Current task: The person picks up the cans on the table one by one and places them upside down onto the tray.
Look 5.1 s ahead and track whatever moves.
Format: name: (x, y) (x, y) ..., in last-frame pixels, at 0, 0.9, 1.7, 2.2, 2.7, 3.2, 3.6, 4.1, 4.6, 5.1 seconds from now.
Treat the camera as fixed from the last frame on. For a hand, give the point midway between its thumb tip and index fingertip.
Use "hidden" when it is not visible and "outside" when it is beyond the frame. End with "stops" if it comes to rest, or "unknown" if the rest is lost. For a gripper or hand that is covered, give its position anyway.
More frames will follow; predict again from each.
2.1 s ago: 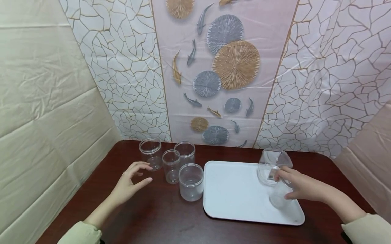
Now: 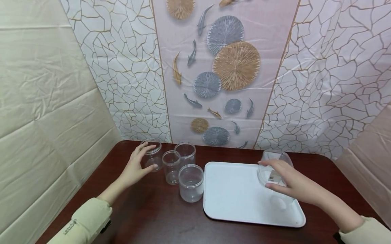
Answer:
slim clear plastic can: (172, 168) (172, 168) (172, 168) (172, 168) (172, 168) (172, 168) (172, 168) (171, 168) (168, 166) (162, 167)
left hand: (160, 156) (165, 150) (178, 152) (182, 153) (186, 163) (183, 168) (181, 169) (180, 168) (175, 165) (168, 166)
right hand: (264, 173) (248, 185) (246, 187) (245, 190) (246, 193) stops

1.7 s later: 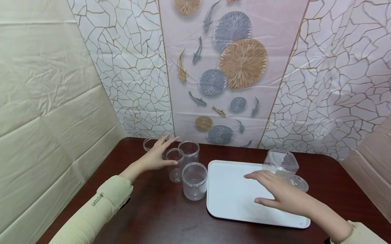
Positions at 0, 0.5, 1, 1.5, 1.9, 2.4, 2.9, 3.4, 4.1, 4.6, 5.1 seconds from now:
slim clear plastic can: (175, 165) (175, 165) (175, 165) (175, 166) (176, 166) (175, 166) (172, 164) (166, 165) (159, 162) (153, 148) (158, 139)
left hand: (182, 150) (186, 152) (190, 161) (187, 166) (184, 167) (183, 166) (179, 163) (172, 164) (163, 161) (154, 148) (157, 141)
right hand: (251, 187) (250, 190) (250, 193) (250, 195) (250, 195) (250, 195) (249, 195) (250, 196) (249, 192) (247, 180) (242, 176)

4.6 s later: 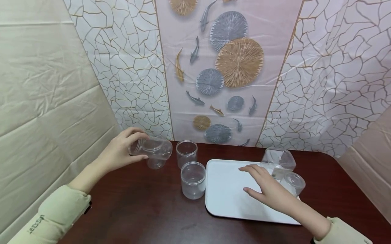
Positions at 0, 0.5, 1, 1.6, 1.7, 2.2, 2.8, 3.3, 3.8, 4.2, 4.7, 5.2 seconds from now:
slim clear plastic can: (152, 147) (156, 139) (167, 141) (187, 150) (189, 151) (199, 153) (209, 152) (216, 155) (217, 155) (219, 154) (222, 148) (229, 146)
left hand: (153, 148) (155, 141) (163, 144) (181, 152) (183, 153) (192, 153) (202, 151) (208, 154) (208, 154) (201, 152) (192, 153) (181, 158)
right hand: (244, 178) (240, 174) (237, 169) (229, 159) (228, 156) (230, 149) (230, 145) (227, 150) (227, 150) (229, 149) (233, 142) (237, 139)

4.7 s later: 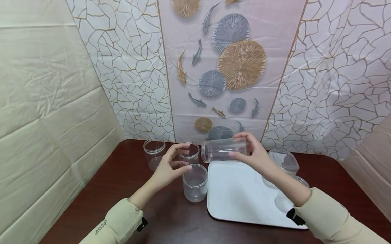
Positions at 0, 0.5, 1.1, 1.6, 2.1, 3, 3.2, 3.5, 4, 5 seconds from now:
slim clear plastic can: (224, 150) (231, 148) (240, 153) (247, 153) (248, 154) (249, 159) (250, 161) (250, 164) stops
left hand: (194, 155) (183, 160) (179, 165) (181, 168) (181, 168) (180, 170) (180, 171) (181, 172) (181, 173) (185, 173)
right hand: (236, 145) (239, 141) (244, 146) (248, 149) (246, 151) (246, 156) (246, 159) (247, 160) (248, 161) (244, 153)

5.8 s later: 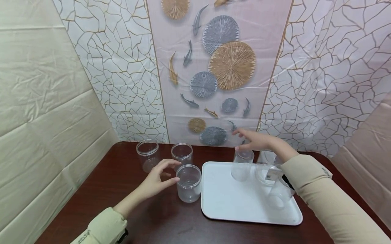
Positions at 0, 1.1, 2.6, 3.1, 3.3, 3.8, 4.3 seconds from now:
left hand: (185, 170) (201, 173) (205, 185) (200, 185) (201, 185) (200, 183) (197, 177)
right hand: (237, 141) (227, 144) (223, 162) (221, 162) (222, 160) (223, 156) (225, 156)

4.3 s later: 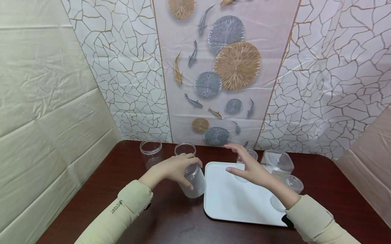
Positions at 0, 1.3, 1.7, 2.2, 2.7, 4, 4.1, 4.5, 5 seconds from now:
wide clear plastic can: (191, 180) (191, 152) (194, 151) (199, 152) (203, 160) (215, 167) (215, 168) (213, 169) (215, 172)
left hand: (201, 177) (193, 148) (194, 148) (197, 149) (202, 156) (212, 164) (212, 164) (210, 167) (208, 172)
right hand: (229, 156) (234, 151) (235, 148) (236, 145) (231, 148) (222, 161) stops

